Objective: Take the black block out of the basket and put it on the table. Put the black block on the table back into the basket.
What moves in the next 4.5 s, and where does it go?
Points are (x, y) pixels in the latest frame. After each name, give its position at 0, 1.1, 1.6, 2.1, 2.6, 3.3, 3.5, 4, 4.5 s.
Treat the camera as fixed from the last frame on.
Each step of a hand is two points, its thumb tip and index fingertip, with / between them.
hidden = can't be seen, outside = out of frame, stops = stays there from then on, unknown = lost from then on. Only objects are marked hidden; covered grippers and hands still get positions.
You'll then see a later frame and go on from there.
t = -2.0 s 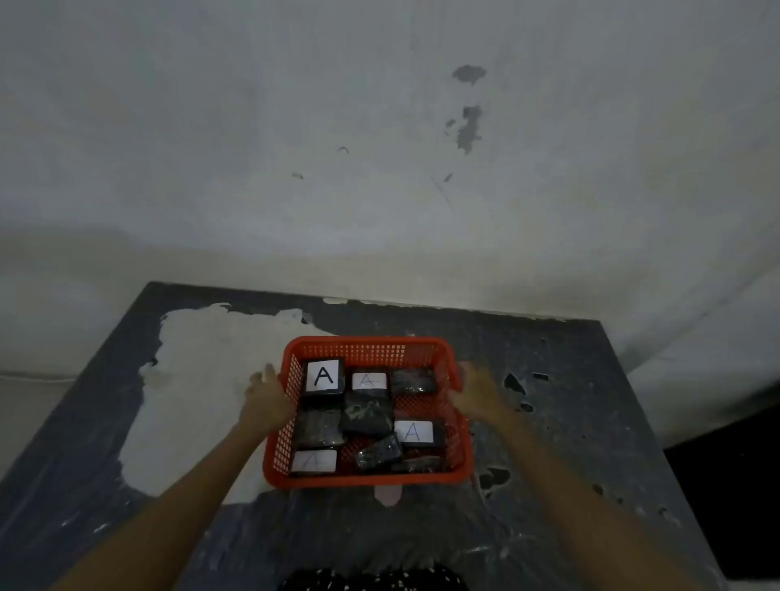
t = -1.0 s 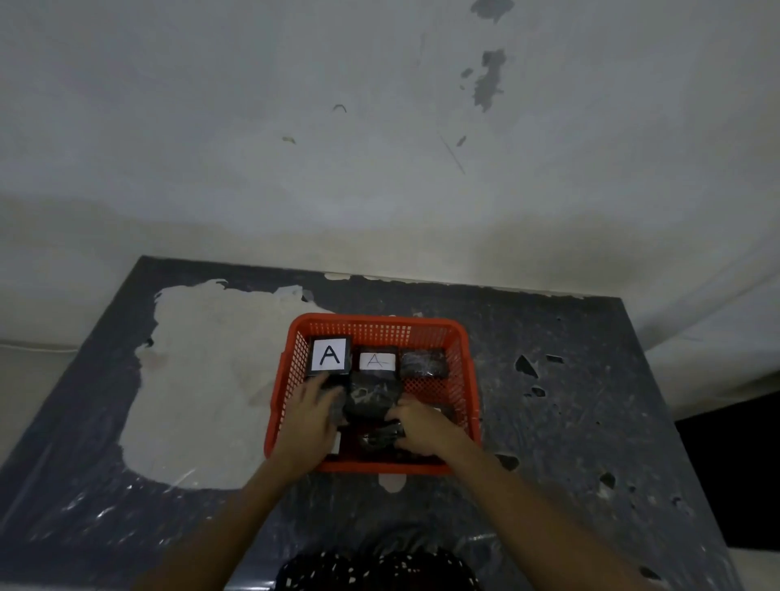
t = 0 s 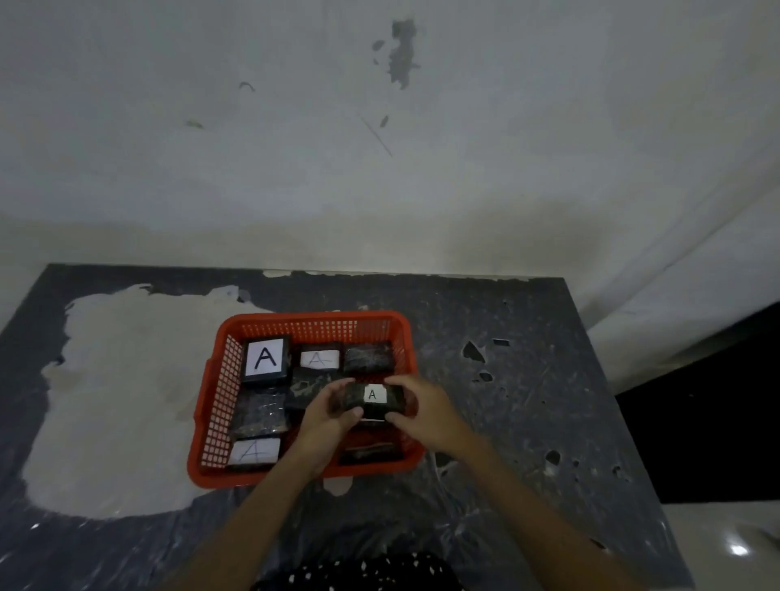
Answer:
small black block with small A label: (373, 398) (445, 395) stops
large black block with A label: (312, 389) (442, 335) (447, 361) stops
shiny wrapped black block with A label: (260, 412) (260, 412) (266, 406) (330, 388) (493, 397) stops
flat black block with A label: (372, 452) (372, 452) (372, 452) (372, 452) (376, 448) (432, 399) (468, 450) (446, 458) (446, 458)
left hand: (362, 413)/(359, 384) (366, 367)/(368, 346) (296, 433)/(271, 399) (300, 383)/(309, 367) (368, 455)/(368, 433) (399, 414)/(404, 395) (354, 412)/(360, 395) (308, 437)/(314, 422) (301, 429)/(309, 419)
right hand: (388, 415)/(384, 378) (457, 329)/(467, 326) (454, 363)/(468, 349) (354, 386)/(356, 361) (496, 401)/(507, 411) (444, 397)/(439, 385) (483, 441)/(480, 432) (427, 382)/(421, 370) (371, 367)/(359, 345)

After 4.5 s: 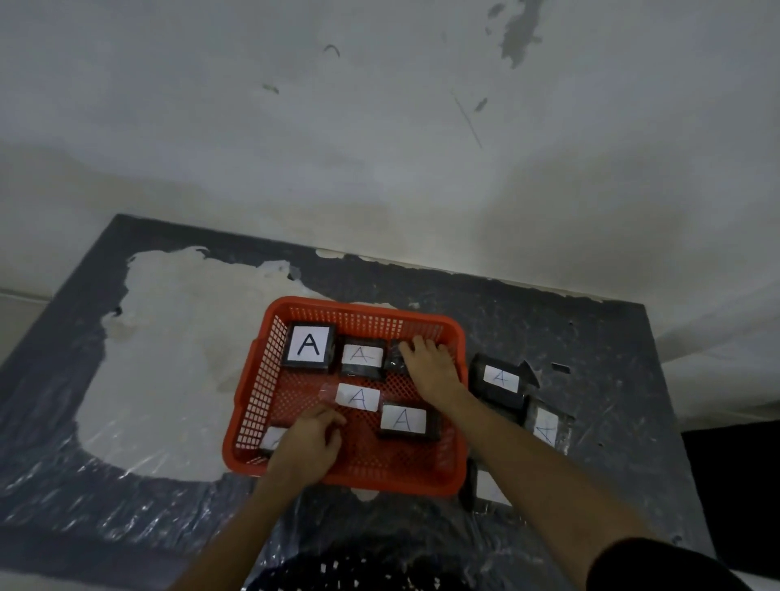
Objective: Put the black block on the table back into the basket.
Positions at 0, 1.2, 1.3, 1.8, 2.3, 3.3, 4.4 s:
small black block with small A label: (494, 422) (494, 422) (494, 422) (494, 422) (494, 422) (487, 422) (351, 390)
black block with blue A label: (408, 422) (408, 422) (408, 422) (405, 394) (405, 392) (412, 397) (412, 397)
black block with thin A label: (277, 440) (293, 441) (292, 442) (301, 439) (301, 404) (301, 391) (301, 391)
left hand: (337, 427)/(346, 418) (311, 453)/(307, 410) (304, 451)/(310, 414) (309, 439)/(312, 409) (293, 431)/(296, 392) (351, 448)/(356, 444) (315, 415)/(313, 400)
right hand: (416, 372)/(406, 347) (413, 367)/(402, 350) (411, 363)/(402, 347) (409, 401)/(398, 378) (418, 398)/(400, 375) (480, 417)/(496, 387) (366, 401)/(360, 375)

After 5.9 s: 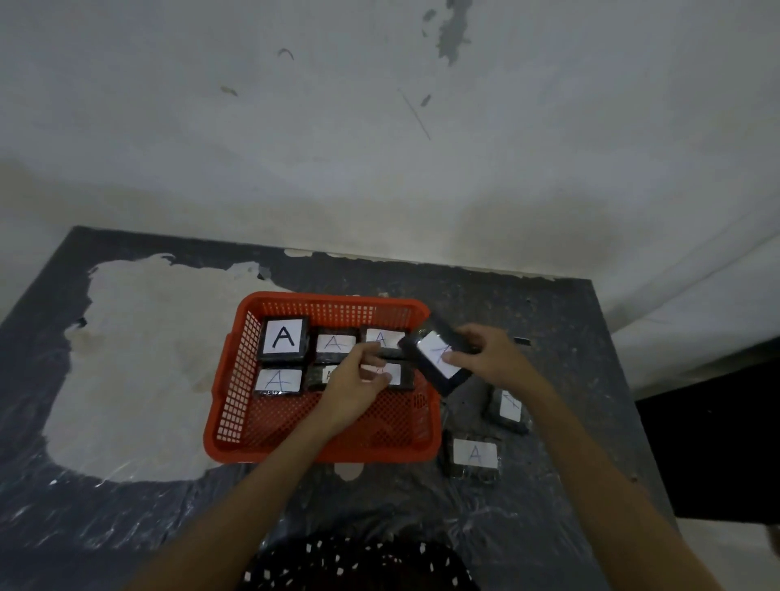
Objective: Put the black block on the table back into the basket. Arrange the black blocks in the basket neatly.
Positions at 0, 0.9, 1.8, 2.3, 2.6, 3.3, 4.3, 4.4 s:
large black block with A label: (439, 355) (389, 416) stops
shiny wrapped black block with A label: (511, 408) (511, 395) (358, 384) (327, 420) (330, 418) (325, 421) (314, 418) (314, 419)
flat black block with A label: (474, 457) (474, 457) (474, 457) (474, 457) (469, 455) (363, 374) (271, 419) (270, 419)
left hand: (388, 370)/(383, 343) (371, 414)/(366, 415) (348, 392)/(355, 389) (317, 410)/(308, 411) (319, 406)/(305, 417) (269, 434)/(272, 407) (268, 432)/(278, 388) (272, 434)/(283, 385)
right hand: (442, 356)/(446, 339) (491, 407)/(534, 400) (365, 397)/(381, 374) (461, 405)/(464, 399) (469, 488)/(472, 441) (359, 404)/(368, 350) (312, 433)/(295, 391) (317, 431)/(298, 388)

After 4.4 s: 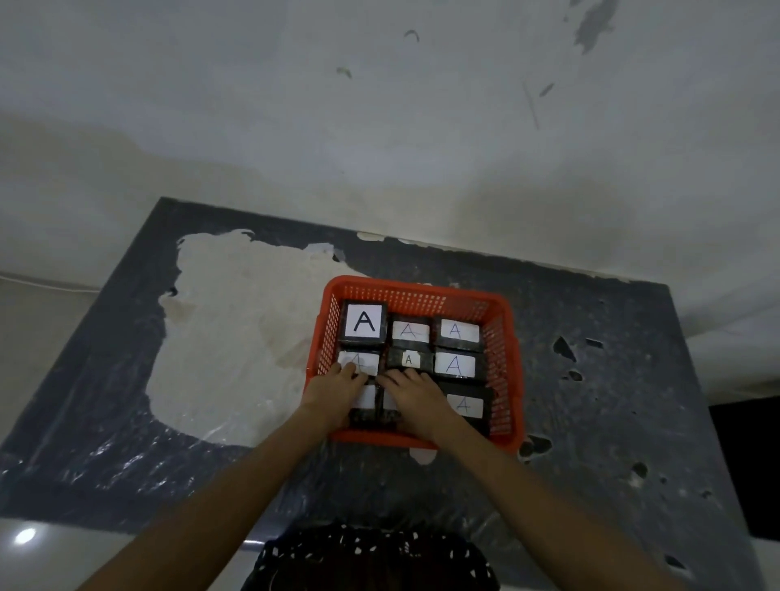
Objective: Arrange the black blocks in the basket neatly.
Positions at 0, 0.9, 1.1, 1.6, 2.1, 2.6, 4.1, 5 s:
flat black block with A label: (360, 400) (361, 397) (359, 396) (359, 396) (364, 401) (361, 402) (358, 402) (366, 382)
left hand: (357, 414)/(365, 367) (361, 418)/(372, 365) (355, 419)/(370, 365) (354, 422)/(369, 364) (354, 412)/(372, 367) (377, 405)/(381, 369) (382, 394)/(391, 379) (375, 412)/(376, 361)
right hand: (397, 415)/(379, 372) (410, 414)/(397, 375) (410, 424)/(398, 375) (415, 430)/(402, 372) (410, 419)/(405, 392) (452, 390)/(444, 381) (440, 374)/(433, 364) (406, 418)/(403, 386)

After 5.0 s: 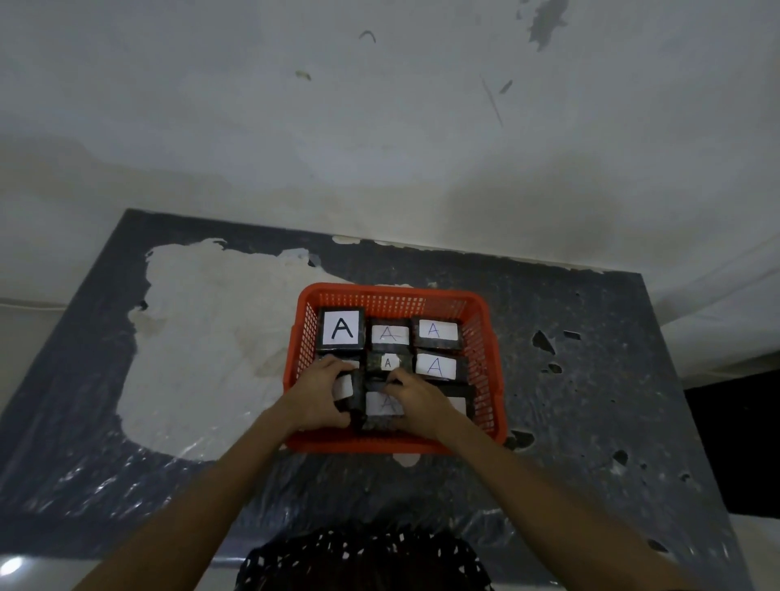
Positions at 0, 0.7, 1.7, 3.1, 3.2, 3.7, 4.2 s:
small black block with small A label: (389, 363) (383, 365) (332, 422) stops
flat black block with A label: (342, 388) (342, 372) (384, 356) (382, 373) (383, 374) (389, 372) (390, 362)
left hand: (354, 417)/(354, 366) (358, 399)/(349, 347) (394, 380)/(389, 329) (347, 387)/(352, 362) (350, 393)/(354, 364) (369, 386)/(360, 381) (368, 407)/(368, 379)
right hand: (387, 422)/(383, 390) (390, 376)/(388, 347) (401, 394)/(400, 391) (381, 387)/(399, 353) (382, 399)/(396, 349) (397, 401)/(400, 349) (401, 385)/(404, 341)

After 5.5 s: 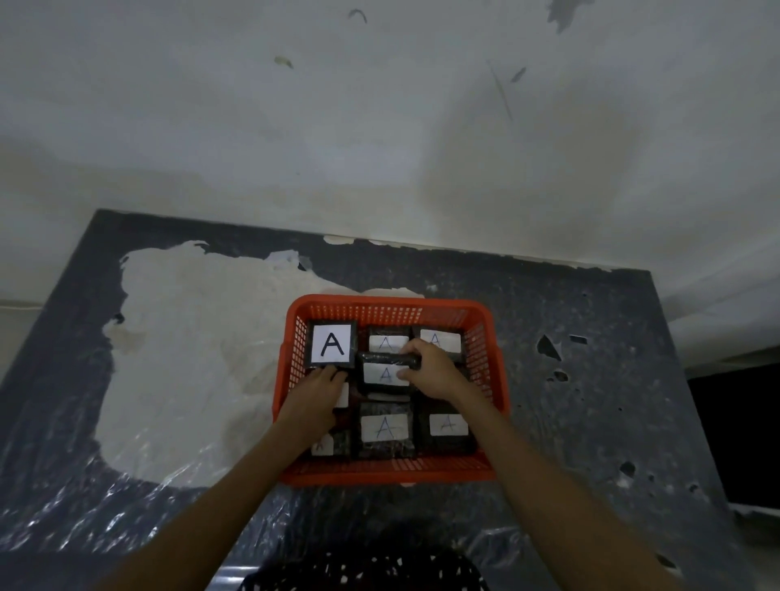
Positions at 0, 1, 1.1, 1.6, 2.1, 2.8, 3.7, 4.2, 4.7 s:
flat black block with A label: (386, 375) (378, 388) (381, 391) (382, 392) (390, 390) stops
black block with thin A label: (329, 392) (329, 388) (332, 394) (334, 394) (353, 388) (333, 391) stops
left hand: (343, 410)/(347, 373) (342, 407)/(345, 362) (343, 412)/(349, 370) (342, 412)/(346, 374) (370, 409)/(366, 366) (359, 431)/(358, 409) (350, 435)/(363, 397) (350, 443)/(354, 412) (353, 440)/(364, 396)
right hand: (397, 372)/(400, 355) (358, 407)/(369, 403) (370, 412)/(377, 411) (376, 408)/(379, 403) (394, 384)/(390, 379) (375, 412)/(381, 400) (366, 417)/(381, 399) (385, 398)/(383, 372) (440, 393)/(429, 368)

